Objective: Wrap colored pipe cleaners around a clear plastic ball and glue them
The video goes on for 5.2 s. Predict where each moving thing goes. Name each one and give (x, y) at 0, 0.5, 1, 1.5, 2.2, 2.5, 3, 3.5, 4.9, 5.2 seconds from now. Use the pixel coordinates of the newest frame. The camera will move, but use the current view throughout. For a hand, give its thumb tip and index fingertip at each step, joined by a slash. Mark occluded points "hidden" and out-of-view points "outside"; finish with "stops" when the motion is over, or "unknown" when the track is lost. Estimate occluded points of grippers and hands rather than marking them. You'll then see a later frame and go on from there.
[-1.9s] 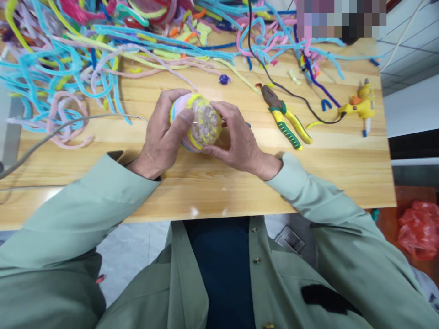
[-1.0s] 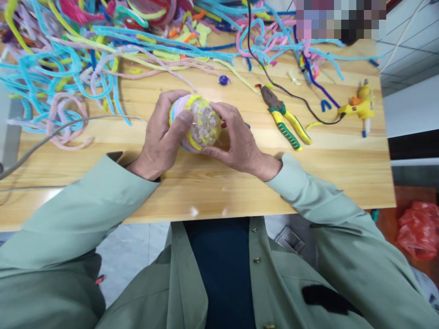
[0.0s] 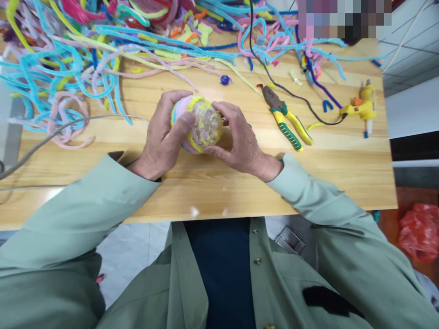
clear plastic ball wrapped in pipe cleaners: (197, 123) (197, 123) (205, 116) (204, 115) (198, 112) (198, 118) (195, 119) (198, 119) (199, 113) (199, 113)
small black thread snips: hidden hidden (240, 122) (240, 122) (240, 122) (236, 121) (238, 107) (237, 115) (226, 134) (225, 133)
left hand: (191, 118)/(196, 97) (200, 130)/(191, 92) (204, 122)/(196, 89) (215, 139)/(197, 92) (216, 138)/(190, 82) (210, 135)/(190, 94) (209, 134)/(186, 94) (213, 140)/(192, 93) (214, 145)/(193, 82) (218, 142)/(198, 84)
right hand: (200, 153)/(204, 102) (204, 151)/(207, 107) (212, 142)/(218, 99) (212, 142)/(221, 102) (232, 123)/(243, 97) (226, 127)/(229, 108) (236, 110)/(239, 107) (234, 124)/(229, 113) (224, 140)/(221, 127) (223, 140)/(220, 127)

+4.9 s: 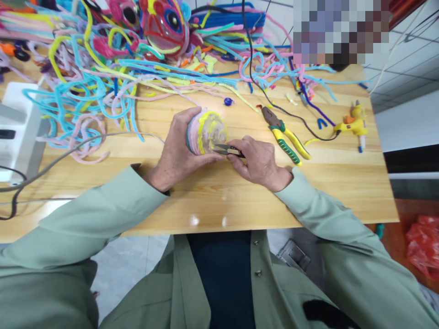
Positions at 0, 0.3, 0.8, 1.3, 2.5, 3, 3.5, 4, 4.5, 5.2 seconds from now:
left hand: (219, 161)/(201, 108) (222, 158)/(206, 110) (222, 158)/(210, 116) (222, 158)/(210, 118) (221, 161)/(208, 112) (222, 168)/(217, 118) (224, 163)/(219, 123) (223, 166)/(218, 123) (222, 168)/(214, 118) (224, 165)/(215, 123)

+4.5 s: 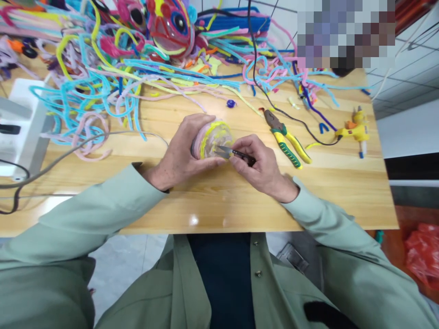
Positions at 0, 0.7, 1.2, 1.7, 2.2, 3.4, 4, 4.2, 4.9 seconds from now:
small black thread snips: (235, 154) (234, 155) (233, 153) (234, 154) (232, 154) hidden hidden (246, 139) (246, 139)
left hand: (223, 169)/(217, 120) (225, 167)/(218, 124) (223, 166)/(216, 121) (224, 167)/(217, 121) (225, 165)/(217, 124) (227, 165)/(214, 120) (225, 160)/(221, 125) (225, 163)/(215, 118) (223, 160)/(214, 119)
right hand: (228, 158)/(232, 151) (225, 158)/(231, 152) (225, 157)/(230, 151) (226, 159)/(231, 153) (225, 158)/(229, 153) (225, 150)/(226, 147) (229, 149)/(229, 154) (238, 144)/(238, 146) (224, 146)/(225, 147)

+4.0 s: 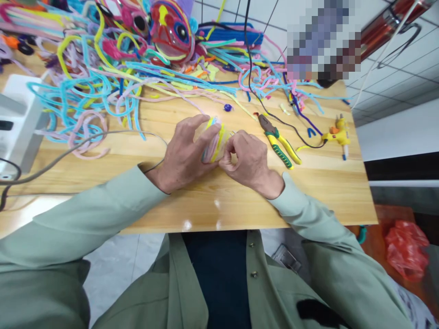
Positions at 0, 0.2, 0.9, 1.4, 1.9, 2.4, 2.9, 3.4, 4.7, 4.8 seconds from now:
clear plastic ball wrapped in pipe cleaners: (213, 141) (213, 140) (212, 139) (213, 141) (214, 141) (210, 135) (209, 136) (207, 134) stops
left hand: (223, 160)/(221, 127) (223, 163)/(215, 120) (222, 159)/(214, 121) (223, 160)/(220, 123) (223, 161)/(220, 124) (220, 158)/(210, 113) (222, 157)/(209, 117) (221, 156)/(209, 112) (217, 152)/(208, 114) (215, 150)/(207, 115)
right hand: (227, 149)/(227, 154) (235, 144)/(236, 147) (223, 146)/(223, 147) (225, 148)/(224, 152) (231, 143)/(232, 147) (233, 142)/(231, 145) (227, 143)/(228, 148) (311, 89)/(306, 91) (231, 135)/(228, 132) (237, 134)/(232, 134)

